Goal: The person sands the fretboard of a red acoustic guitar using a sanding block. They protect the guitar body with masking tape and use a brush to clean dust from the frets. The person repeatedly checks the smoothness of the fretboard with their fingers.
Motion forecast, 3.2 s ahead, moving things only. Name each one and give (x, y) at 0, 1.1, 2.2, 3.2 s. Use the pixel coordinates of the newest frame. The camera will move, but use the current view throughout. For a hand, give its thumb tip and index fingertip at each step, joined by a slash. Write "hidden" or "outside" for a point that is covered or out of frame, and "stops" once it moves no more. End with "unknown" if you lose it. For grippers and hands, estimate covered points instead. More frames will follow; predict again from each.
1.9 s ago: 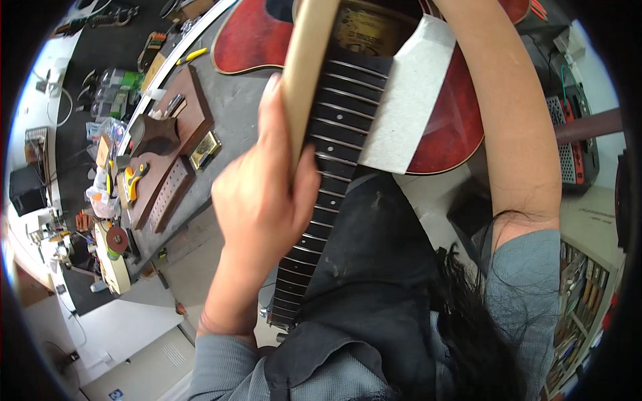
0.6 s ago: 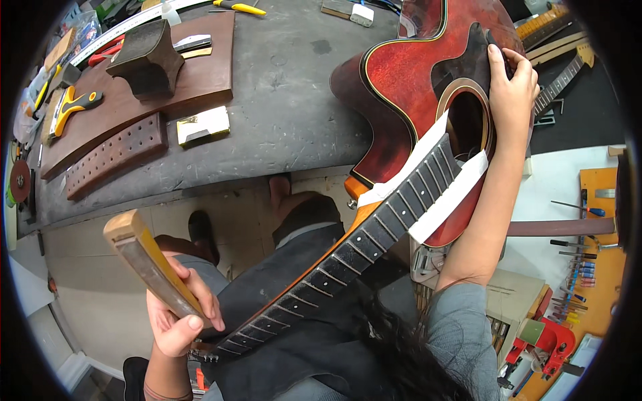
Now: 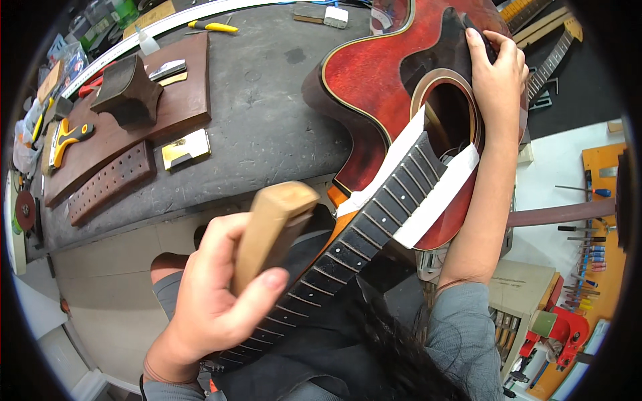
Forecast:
red acoustic guitar: (421, 165) (364, 150) (367, 143) (363, 141)
wooden sanding block: (269, 239) (338, 203) (343, 194) (360, 174)
left hand: (278, 273)/(261, 221) (326, 218)/(356, 143) (325, 215)/(361, 137) (338, 198)/(380, 120)

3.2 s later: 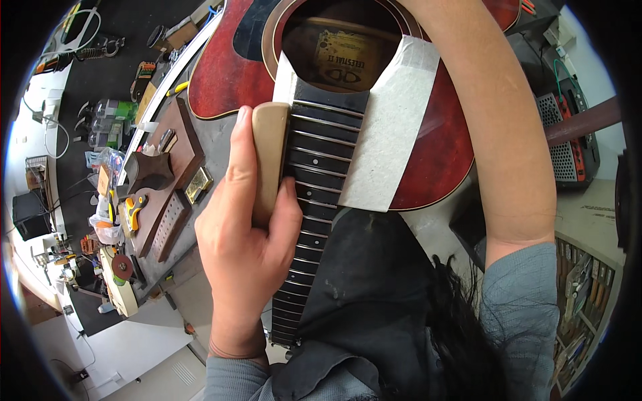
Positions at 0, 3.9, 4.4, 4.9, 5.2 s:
red acoustic guitar: (327, 105) hidden (346, 100) stops
wooden sanding block: (269, 160) (288, 101) (280, 142) (281, 115) (282, 92)
left hand: (277, 186)/(241, 111) (293, 129)/(262, 66) (285, 157)/(253, 95) (289, 143)/(258, 77) (293, 127)/(264, 62)

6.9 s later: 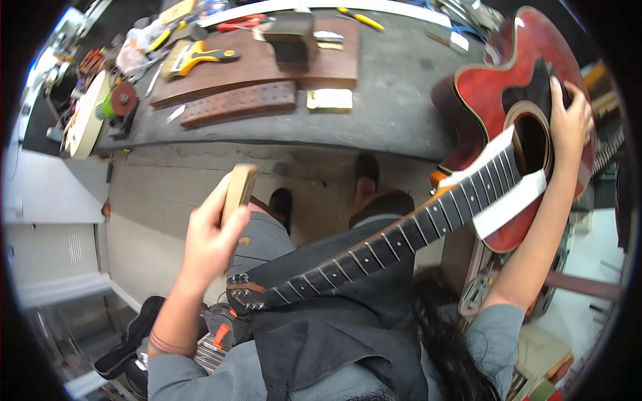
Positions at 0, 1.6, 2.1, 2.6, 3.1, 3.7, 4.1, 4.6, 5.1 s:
red acoustic guitar: (502, 170) (494, 175) (497, 167) (494, 157) (501, 150) (513, 145) (517, 149) (534, 166) (551, 181)
wooden sanding block: (238, 200) (223, 88) stops
yellow and black paintbrush: (194, 58) hidden (488, 149) (331, 146) (308, 280) (245, 300) (184, 241) hidden hidden
right hand: (553, 80)/(570, 83) (554, 88)/(569, 94) (550, 83)/(565, 88) (552, 82)/(567, 85) (551, 76)/(567, 80) (555, 75)/(569, 77) (557, 76)/(570, 79) (566, 83)/(576, 87) (579, 97)/(585, 103)

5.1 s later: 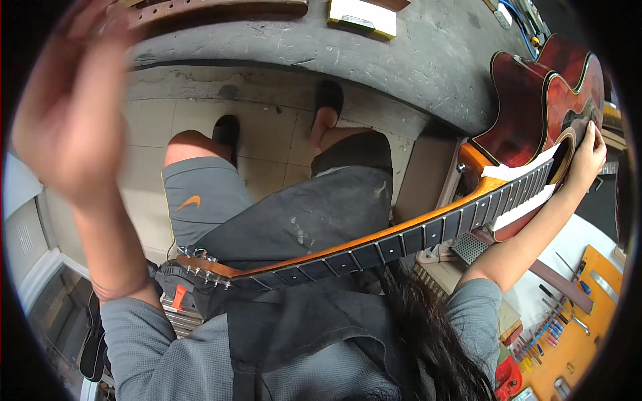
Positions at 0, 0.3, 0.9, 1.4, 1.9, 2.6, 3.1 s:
red acoustic guitar: (537, 170) (538, 171) (543, 171) (551, 175) (538, 185) (529, 179) (526, 178)
left hand: (243, 70)/outside (367, 303)/(417, 217) (303, 284)/(352, 251) (288, 282)/(327, 262) (327, 269)/(370, 237) (322, 256)/(378, 234) (324, 253)/(381, 230)

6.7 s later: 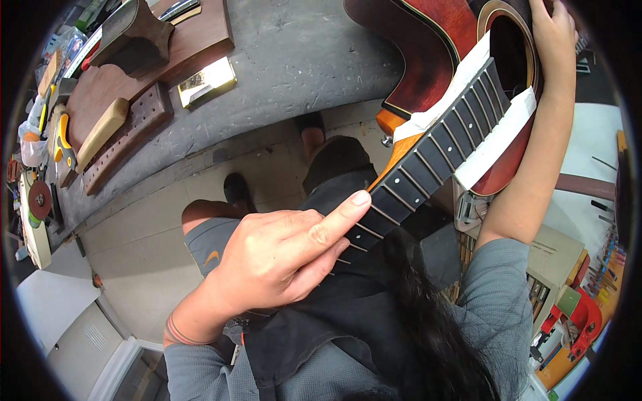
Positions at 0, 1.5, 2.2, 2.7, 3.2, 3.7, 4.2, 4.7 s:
red acoustic guitar: hidden (453, 89) (508, 99) (489, 106) (473, 355) (448, 360) (488, 333) outside
left hand: (329, 242)/(365, 194) (305, 287)/(299, 235) (310, 278)/(289, 233) (301, 285)/(274, 247) (195, 348)/(160, 351) (256, 356)/(190, 345) (387, 327)/(302, 246) (339, 386)/(172, 317)

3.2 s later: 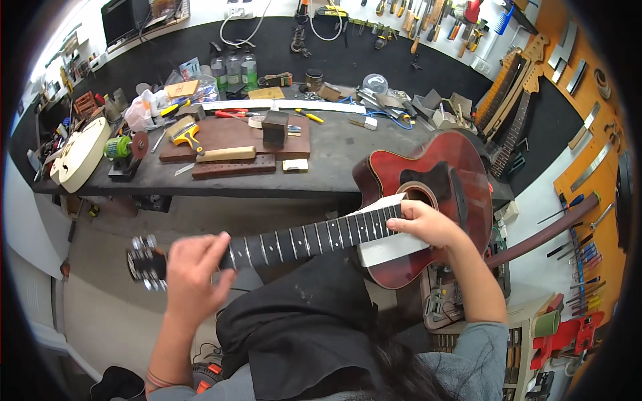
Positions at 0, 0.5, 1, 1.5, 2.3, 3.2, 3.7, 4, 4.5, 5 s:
red acoustic guitar: (391, 219) (384, 229) (405, 233) (403, 219) (379, 194) (371, 179) stops
wooden sanding block: (227, 154) (227, 154) (227, 154) (227, 154) (227, 154) (227, 154) (233, 155) (231, 146) (290, 157) (308, 183)
left hand: (227, 272)/(227, 236) (280, 275)/(256, 237) (361, 291)/(320, 239) (336, 263)/(291, 193) (312, 169)/(315, 139) (319, 170)/(312, 148) (222, 164)/(222, 148) (221, 154)/(221, 142) (272, 151)/(300, 152) (303, 206)/(302, 190)
right hand: (389, 224)/(382, 221) (379, 225)/(369, 220) (403, 234)/(395, 223) (409, 221)/(405, 237) (371, 204)/(362, 191) (366, 193)/(357, 180) (394, 213)/(385, 207) (406, 213)/(402, 206) (332, 201)/(333, 187) (311, 209)/(308, 202)

